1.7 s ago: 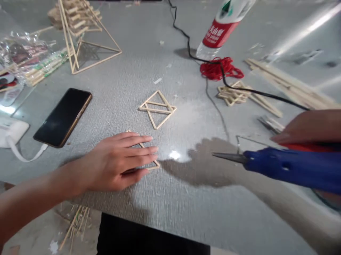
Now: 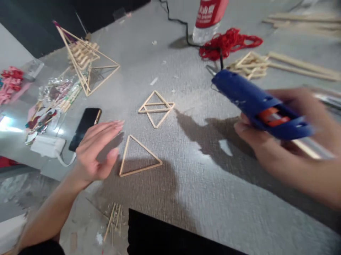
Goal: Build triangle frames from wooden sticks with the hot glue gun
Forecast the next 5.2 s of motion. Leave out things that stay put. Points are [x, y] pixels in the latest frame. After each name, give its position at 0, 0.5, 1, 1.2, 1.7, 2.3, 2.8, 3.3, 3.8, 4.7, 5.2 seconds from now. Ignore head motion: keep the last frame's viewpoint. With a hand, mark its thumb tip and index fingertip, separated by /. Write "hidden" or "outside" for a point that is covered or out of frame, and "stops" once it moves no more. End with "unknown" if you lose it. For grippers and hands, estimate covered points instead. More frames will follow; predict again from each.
blue hot glue gun: hidden hidden hidden [154, 146] [192, 118] [189, 113] [188, 116] [190, 114] [189, 117] [187, 117] [171, 114]
large wooden stick triangle: [137, 159] [137, 159] [137, 159] [137, 160] [137, 159] [143, 177] [142, 177] [141, 180] [139, 180] [141, 182] [149, 197]
left hand: [116, 151]/[123, 130] [111, 142]/[119, 132] [112, 152]/[120, 150] [113, 151]/[121, 150] [112, 155]/[122, 152] [116, 184]/[125, 178] [115, 174]/[124, 172] [114, 179]/[124, 176] [117, 173]/[124, 160] [117, 176]/[124, 176] [128, 208]/[130, 205]

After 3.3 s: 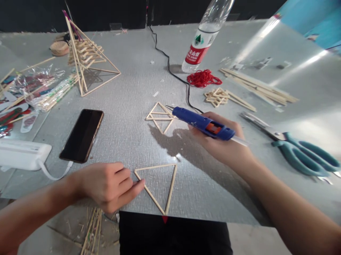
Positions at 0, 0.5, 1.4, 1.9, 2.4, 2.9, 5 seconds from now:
blue hot glue gun: [202, 123] [201, 125] [197, 125] [185, 122] [187, 122] [203, 125] [238, 198]
large wooden stick triangle: [159, 183] [159, 183] [162, 184] [179, 196] [200, 202] [199, 201] [189, 194]
left hand: [133, 186]/[144, 181] [137, 178]/[141, 164] [139, 182]/[141, 181] [162, 212]/[162, 209] [197, 236]/[197, 228] [173, 200]/[171, 194] [180, 221]/[178, 216]
right hand: [189, 131]/[194, 127] [190, 132]/[192, 128] [189, 134]/[190, 129] [187, 132]/[185, 128] [189, 133]/[187, 129] [197, 134]/[199, 134] [226, 207]/[222, 201]

